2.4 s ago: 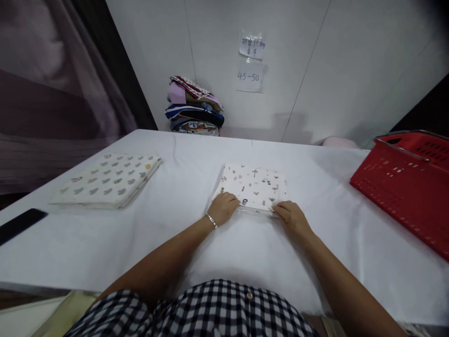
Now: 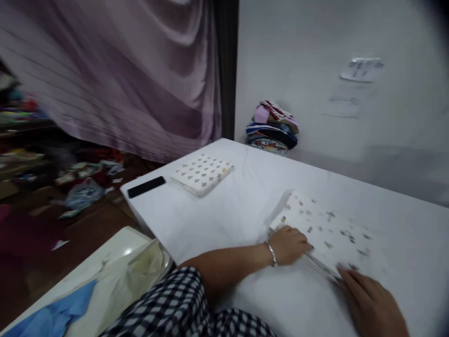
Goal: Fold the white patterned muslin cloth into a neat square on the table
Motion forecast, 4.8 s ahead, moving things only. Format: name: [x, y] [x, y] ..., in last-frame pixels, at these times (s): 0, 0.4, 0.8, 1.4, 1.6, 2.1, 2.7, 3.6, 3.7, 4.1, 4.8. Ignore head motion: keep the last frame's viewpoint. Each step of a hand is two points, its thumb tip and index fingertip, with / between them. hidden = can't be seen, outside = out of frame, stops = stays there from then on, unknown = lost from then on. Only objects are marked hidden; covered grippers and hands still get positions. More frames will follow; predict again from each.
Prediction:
white muslin cloth with small mixed prints: [330, 236] [327, 234] [328, 233] [326, 232] [326, 233] [325, 233] [325, 234] [349, 247] [348, 246] [354, 248] [358, 250]
left hand: [304, 249]/[307, 249] [292, 241]/[294, 239] [301, 243]/[303, 240] [300, 242]/[302, 245] [287, 235]/[290, 239] [289, 239]/[295, 241] [279, 223]/[278, 220] [285, 215]/[290, 203] [287, 214]/[294, 205] [296, 245]/[301, 245] [302, 250]/[315, 249]

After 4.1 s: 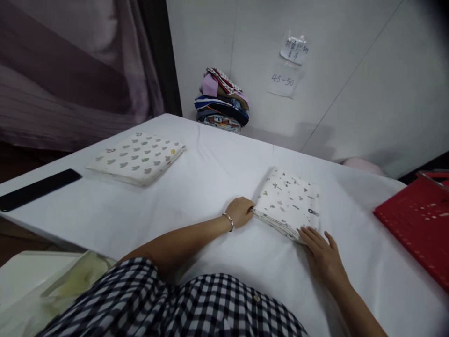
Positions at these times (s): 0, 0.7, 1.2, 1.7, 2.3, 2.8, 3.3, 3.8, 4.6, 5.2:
left hand: [251, 211]/[254, 210] [255, 213]/[264, 210] [261, 215]/[265, 212] [262, 214]/[265, 211] [259, 214]/[261, 215] [261, 213]/[261, 215] [259, 213]/[260, 215] [259, 213]/[264, 211] [265, 217]/[265, 211] [260, 215]/[265, 214]
right hand: [308, 247]/[298, 232] [288, 231]/[282, 225] [281, 226]/[275, 220] [277, 224]/[273, 218] [276, 225]/[272, 216] [275, 221]/[270, 219] [272, 219]/[268, 217] [273, 220]/[269, 214] [273, 219]/[269, 214] [283, 229]/[279, 220]

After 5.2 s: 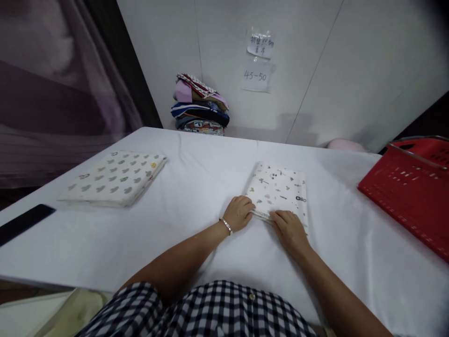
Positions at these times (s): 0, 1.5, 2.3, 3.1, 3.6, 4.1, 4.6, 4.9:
white muslin cloth with small mixed prints: [278, 193] [272, 197] [264, 194] [266, 195] [265, 195] [265, 194] [262, 197] [261, 197]
left hand: [251, 212]/[255, 210] [242, 214]/[253, 211] [221, 215]/[236, 209] [237, 214]/[240, 212] [237, 213]/[240, 212] [237, 216]/[239, 214] [234, 206]/[236, 208] [232, 192]/[229, 192]
right hand: [274, 221]/[269, 214] [264, 242]/[263, 219] [306, 216]/[303, 215] [305, 211]/[309, 222] [304, 210]/[310, 222] [303, 214]/[308, 225] [278, 218]/[277, 204] [269, 200]/[270, 186]

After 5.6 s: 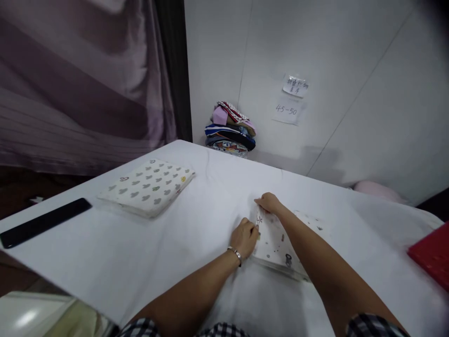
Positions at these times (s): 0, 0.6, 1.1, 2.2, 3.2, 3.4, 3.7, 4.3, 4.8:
white muslin cloth with small mixed prints: [288, 238] [287, 238] [288, 238] [291, 239] [293, 237] [294, 240] stops
left hand: [256, 226]/[255, 236] [255, 230]/[256, 240] [256, 231]/[255, 241] [256, 231]/[253, 238] [254, 241]/[250, 239] [254, 241]/[251, 242] [251, 245]/[249, 248] [254, 256]/[258, 252] [261, 260]/[262, 258]
right hand: [256, 201]/[261, 208] [263, 199]/[261, 197] [257, 201]/[259, 204] [257, 210]/[257, 200] [311, 249]/[309, 236] [332, 262]/[334, 250] [338, 275]/[336, 258] [337, 286]/[326, 273] [342, 293]/[330, 277]

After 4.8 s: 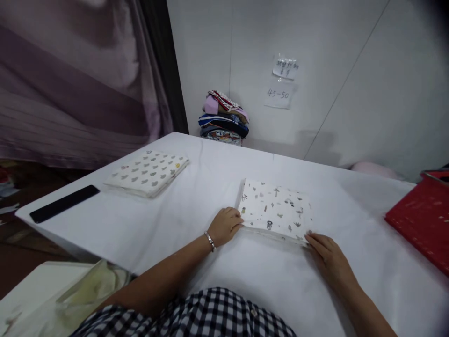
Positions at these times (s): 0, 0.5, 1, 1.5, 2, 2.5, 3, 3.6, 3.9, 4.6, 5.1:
white muslin cloth with small mixed prints: [274, 210] [275, 210] [279, 214] [284, 213] [279, 213] [274, 213] [273, 213] [278, 211] [277, 205] [273, 204] [273, 203]
left hand: [242, 225]/[244, 225] [242, 211]/[238, 210] [242, 211]/[242, 210] [240, 193]/[250, 186] [241, 190]/[248, 186] [264, 219]/[265, 202] [279, 234]/[279, 212] [279, 255]/[284, 228] [249, 221]/[266, 219] [255, 213]/[260, 213] [255, 218]/[259, 213]

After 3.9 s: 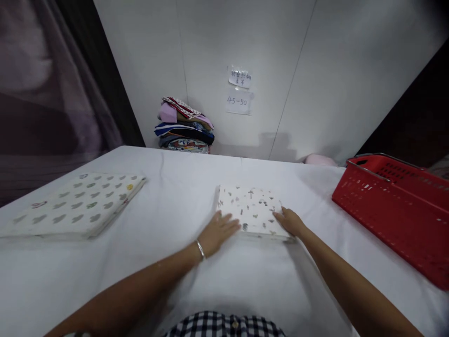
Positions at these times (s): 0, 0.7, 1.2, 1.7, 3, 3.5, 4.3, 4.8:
white muslin cloth with small mixed prints: [251, 211] [246, 210] [246, 210] [247, 213] [247, 210] [245, 208] [265, 241] [253, 239]
left hand: [225, 234]/[242, 228] [231, 224]/[236, 223] [232, 230]/[235, 223] [228, 229]/[232, 224] [216, 223]/[229, 217] [229, 230]/[235, 211] [235, 211]/[239, 198] [223, 217]/[220, 211]
right hand: [275, 212]/[277, 212] [272, 239]/[265, 234] [272, 247]/[266, 237] [276, 246]/[267, 238] [273, 243]/[258, 230] [281, 230]/[261, 219] [292, 193]/[276, 181] [253, 207]/[246, 206]

